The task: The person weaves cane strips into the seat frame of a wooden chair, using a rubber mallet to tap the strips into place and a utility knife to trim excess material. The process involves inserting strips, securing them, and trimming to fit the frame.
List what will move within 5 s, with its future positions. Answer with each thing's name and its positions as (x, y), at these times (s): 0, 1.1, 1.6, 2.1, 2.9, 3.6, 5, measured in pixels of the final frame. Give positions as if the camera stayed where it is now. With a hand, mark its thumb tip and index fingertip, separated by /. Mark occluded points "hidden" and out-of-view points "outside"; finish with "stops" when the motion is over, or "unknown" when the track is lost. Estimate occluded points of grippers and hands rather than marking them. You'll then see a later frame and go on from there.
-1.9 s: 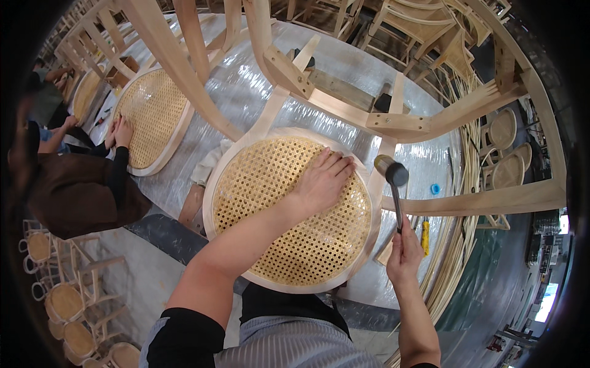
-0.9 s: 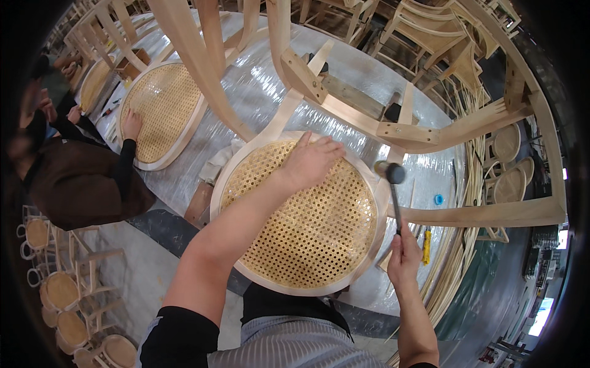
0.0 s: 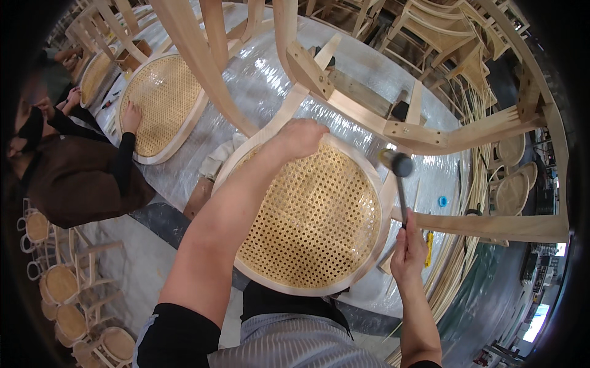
black and yellow rubber mallet: (400, 183) (379, 162) (369, 169) (369, 164) (362, 158) (387, 175) (388, 313)
left hand: (316, 136)/(325, 133) (313, 138)/(325, 131) (312, 138)/(326, 132) (315, 139)/(327, 132) (316, 139)/(329, 133) (319, 139)/(330, 135) (361, 196)/(363, 147)
right hand: (398, 231)/(403, 209) (392, 216)/(397, 192) (388, 216)/(391, 194) (386, 208)/(390, 183) (381, 203)/(386, 179) (388, 219)/(393, 196) (367, 331)/(364, 329)

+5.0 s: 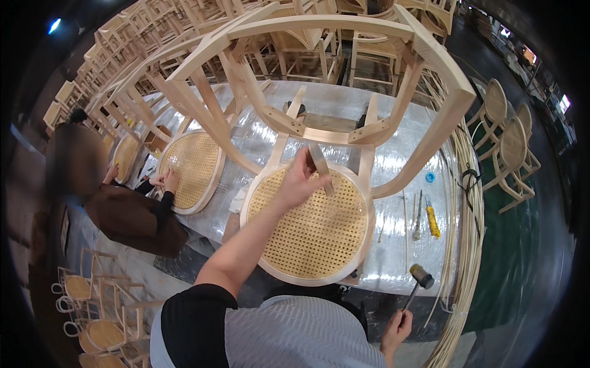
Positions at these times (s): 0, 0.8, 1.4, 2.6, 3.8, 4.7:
black and yellow rubber mallet: (415, 290) (370, 273) (360, 265) (370, 255) (378, 220) (361, 235)
small wooden wedge block: (321, 167) (322, 146) (333, 171) (323, 152) (323, 186) (341, 154)
left hand: (333, 181)/(325, 152) (325, 153)/(325, 133) (325, 155)/(332, 166) (328, 165)/(325, 137) (322, 203)/(325, 181) (342, 167)/(345, 143)
right hand: (399, 312)/(397, 312) (351, 295)/(349, 295) (338, 285)/(342, 286) (341, 276)/(346, 280) (335, 249)/(351, 237) (345, 263)/(341, 267)

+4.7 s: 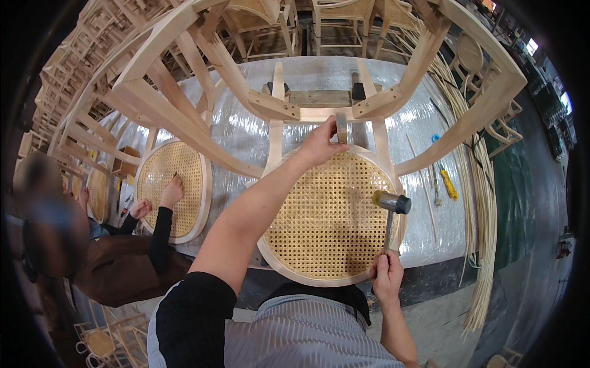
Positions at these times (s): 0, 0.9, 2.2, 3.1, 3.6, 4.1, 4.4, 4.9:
black and yellow rubber mallet: (390, 219) (369, 133) (377, 108) (378, 119) (376, 142) (397, 147) (398, 147) (394, 138)
small wooden wedge block: (342, 132) (354, 132) (343, 133) (353, 135) (358, 142) (358, 139) (362, 141) (365, 144)
left hand: (348, 147)/(343, 118) (356, 151)/(353, 122) (350, 150)/(350, 123) (357, 151)/(358, 125) (361, 154)/(363, 125) (364, 157)/(364, 128) (368, 160)/(369, 130) (372, 158)/(375, 138)
right hand: (382, 254)/(376, 258) (392, 172)/(393, 155) (398, 167)/(400, 135) (398, 174)/(400, 141) (402, 181)/(400, 150) (405, 184)/(409, 152) (409, 187)/(415, 154) (409, 188)/(412, 157)

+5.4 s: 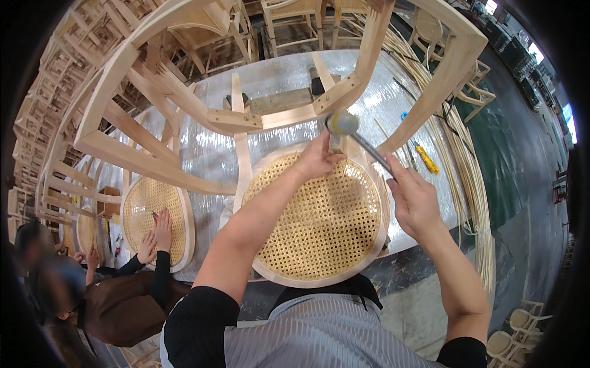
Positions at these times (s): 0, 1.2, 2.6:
black and yellow rubber mallet: (359, 140) (369, 157) (376, 168)
left hand: (346, 156)/(345, 134) (354, 161)/(351, 140) (355, 175)/(362, 150)
right hand: (391, 185)/(388, 155) (393, 195)/(391, 164) (405, 213)/(408, 176)

